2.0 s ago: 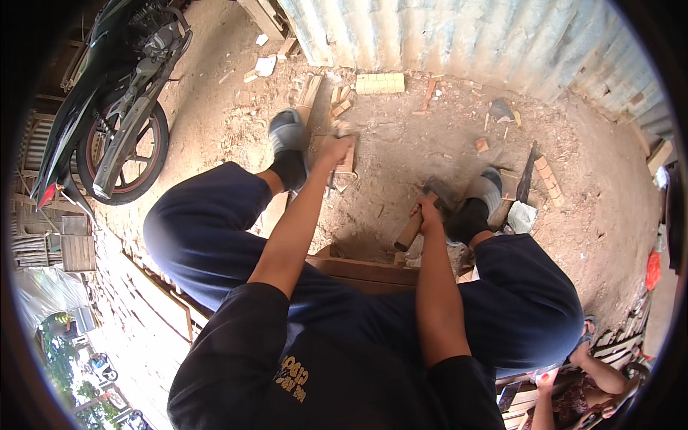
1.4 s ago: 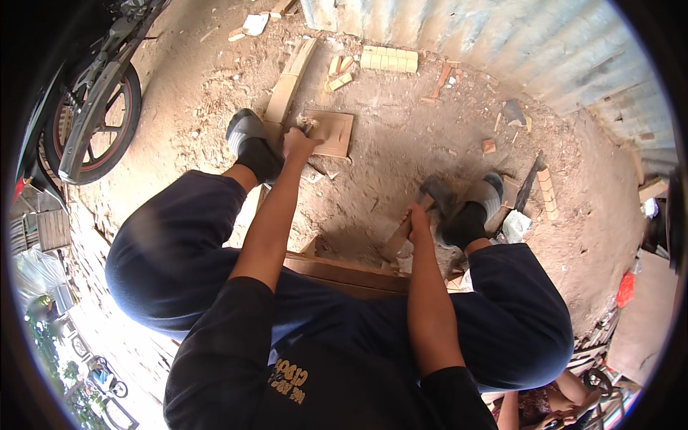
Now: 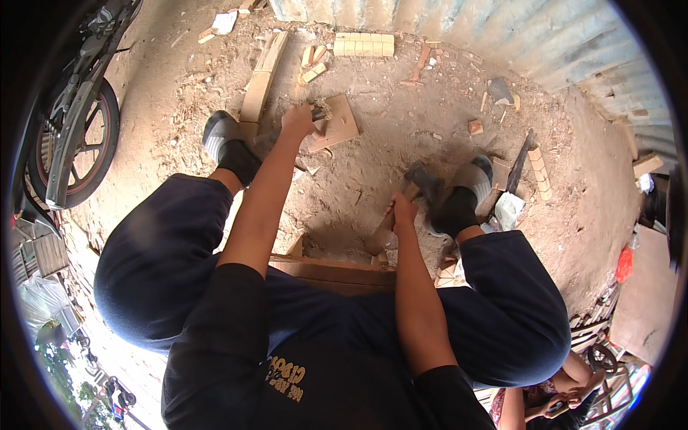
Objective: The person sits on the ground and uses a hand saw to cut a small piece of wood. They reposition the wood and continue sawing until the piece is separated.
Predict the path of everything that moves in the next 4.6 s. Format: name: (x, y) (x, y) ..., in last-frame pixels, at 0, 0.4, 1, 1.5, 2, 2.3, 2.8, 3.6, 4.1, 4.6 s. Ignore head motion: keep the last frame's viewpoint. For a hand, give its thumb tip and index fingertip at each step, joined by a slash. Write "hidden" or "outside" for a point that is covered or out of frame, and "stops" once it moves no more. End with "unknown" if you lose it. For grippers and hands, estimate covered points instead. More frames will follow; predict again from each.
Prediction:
square plywood board: (334, 123) (332, 125) (347, 144) (354, 160) stops
chisel with frayed handle: (314, 114) (300, 114) (294, 133) (328, 115) (356, 129) (360, 124) (368, 120) (364, 116) (368, 119) (371, 123)
wooden-handled hammer: (409, 195) (407, 197) (411, 198) (410, 196) (409, 197) (409, 195) (409, 195) (413, 63) (388, 60) (382, 65)
left hand: (321, 137)/(305, 111) (313, 123)/(296, 102) (328, 131)/(320, 127) (346, 124)/(328, 122) (384, 110)/(369, 119) (379, 99)/(368, 106) (383, 89)/(372, 98) (375, 93)/(367, 103) (376, 99)/(371, 109) (378, 104)/(375, 112)
right hand: (394, 194)/(395, 200) (392, 192)/(392, 199) (396, 191)/(397, 197) (394, 193)/(396, 199) (394, 192)/(395, 199) (393, 190)/(394, 197) (393, 192)/(394, 200) (417, 84)/(420, 77) (403, 68)/(413, 63) (398, 77)/(408, 73)

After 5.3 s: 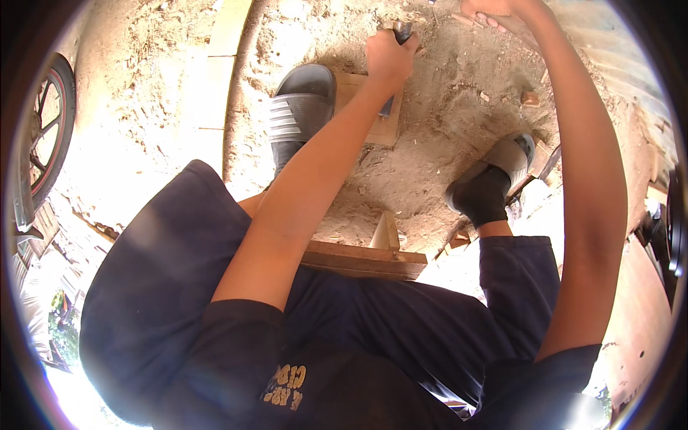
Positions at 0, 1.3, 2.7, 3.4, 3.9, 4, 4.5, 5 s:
square plywood board: (380, 120) (380, 120) (599, 178) (606, 183) (618, 205) (625, 221) (598, 192) (366, 141)
chisel with frayed handle: (394, 64) (364, 70) (448, 109) stops
wooden-handled hammer: (474, 13) (484, 120) stops
long wooden plank: (218, 81) (218, 81) (218, 81) (240, 27) (308, 35) (322, 34) (337, 35) (312, 66)
left hand: (418, 38)/(403, 57) (354, 73)/(348, 59) (374, 33)/(347, 6) (238, 71)/(215, 46) (274, 55)/(275, 26) (286, 54)/(283, 26) (308, 58)/(313, 21) (301, 86)/(296, 57)
right hand: (468, 13)/outside (401, 113)/(428, 102) (586, 177)/(574, 165) (587, 174)/(576, 159) (589, 174)/(578, 158) (597, 182)/(587, 165) (561, 127)/(544, 114) (394, 143)/(390, 132)

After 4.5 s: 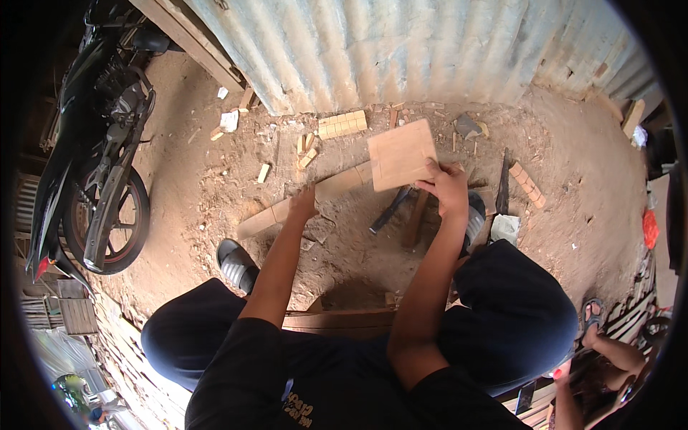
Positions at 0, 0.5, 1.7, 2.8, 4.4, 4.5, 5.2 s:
square plywood board: (402, 155) (356, 243) (332, 219) (316, 243) (328, 210) (332, 208) (326, 204)
long wooden plank: (327, 189) (318, 212) (313, 217) stops
left hand: (315, 208)/(312, 184) (313, 224)/(307, 207) (332, 237)/(325, 191) (342, 142)/(336, 115) (327, 239)/(319, 186) (328, 237)/(320, 185) (332, 230)/(318, 183)
right hand: (428, 158)/(426, 162) (380, 247)/(377, 242) (343, 225)/(347, 226) (328, 249)/(331, 250) (344, 214)/(354, 200) (346, 212)/(356, 198) (513, 45)/(506, 36)

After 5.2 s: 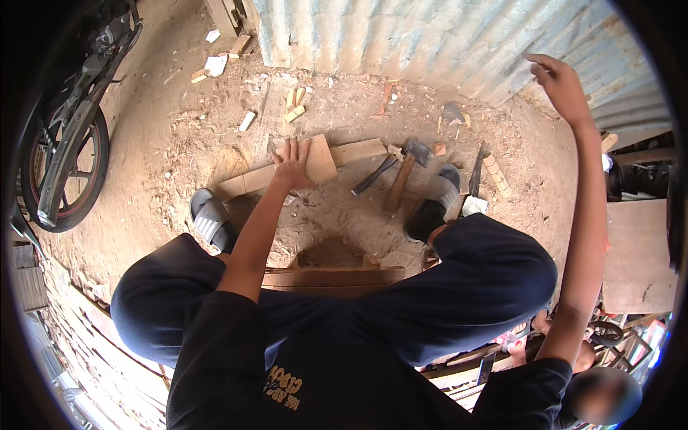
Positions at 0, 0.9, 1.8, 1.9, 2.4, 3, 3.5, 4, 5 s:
hand saw: (476, 175) (476, 175) (470, 173) (481, 165) (508, 192) (556, 251) (472, 187) (345, 197) (356, 187)
right hand: (533, 64)/(527, 55) (439, 245)/(452, 230) (440, 248)/(450, 233) (446, 246)/(452, 237) (464, 239)/(467, 238) (558, 301)/(547, 313) (492, 289)/(478, 307) (370, 243)/(372, 256) (364, 232)/(368, 245)

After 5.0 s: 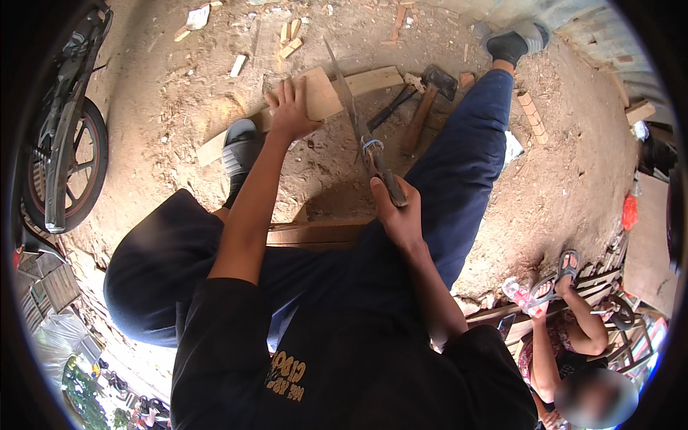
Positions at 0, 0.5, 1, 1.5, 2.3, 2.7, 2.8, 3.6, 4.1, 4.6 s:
square plywood board: (310, 97) (309, 94) (312, 98) (300, 104) (297, 105) (286, 107) (284, 107) (289, 110) (311, 104) (315, 106)
hand saw: (362, 129) (358, 130) (363, 129) (361, 126) (361, 161) (355, 166) (355, 166) (356, 155) (369, 145) (370, 144)
left hand: (320, 124)/(302, 77) (328, 121)/(302, 75) (335, 111)/(320, 68) (315, 91)/(293, 77) (280, 105)/(264, 105) (269, 108)/(256, 109) (269, 109)/(258, 112) (293, 118)/(257, 98) (322, 132)/(304, 77) (327, 97)/(304, 74)
right hand: (375, 183)/(380, 198) (376, 182)/(379, 195) (378, 181)/(383, 197) (380, 180)/(383, 194) (367, 207)/(378, 218) (362, 212)/(373, 220) (363, 211)/(374, 219) (372, 205)/(380, 217) (384, 195)/(388, 208) (387, 193)/(388, 205)

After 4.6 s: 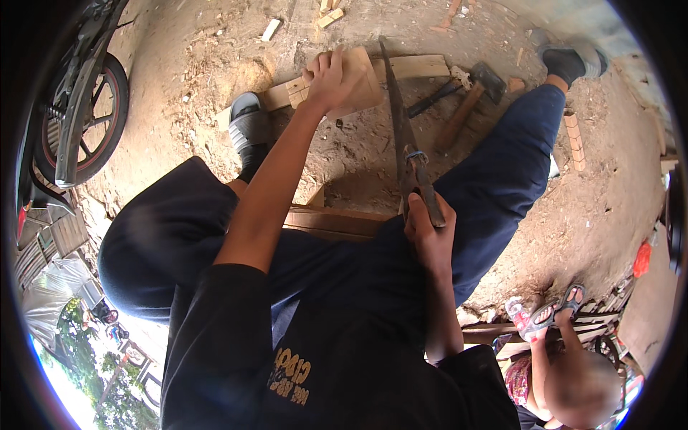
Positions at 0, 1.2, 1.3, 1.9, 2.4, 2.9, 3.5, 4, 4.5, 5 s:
hand saw: (405, 140) (400, 127) (396, 128) (390, 138) (390, 138) (390, 140) (392, 136) (393, 136) (400, 143) (399, 153)
left hand: (365, 76)/(344, 47) (359, 54)/(342, 62) stops
right hand: (413, 197)/(413, 210) (409, 197)/(414, 207) (405, 197)/(412, 209) (390, 200)/(400, 214) (393, 199)/(404, 217) (394, 204)/(404, 221) (397, 197)/(406, 214) (397, 196)/(406, 213) (407, 206)/(416, 223) (403, 214)/(412, 230)

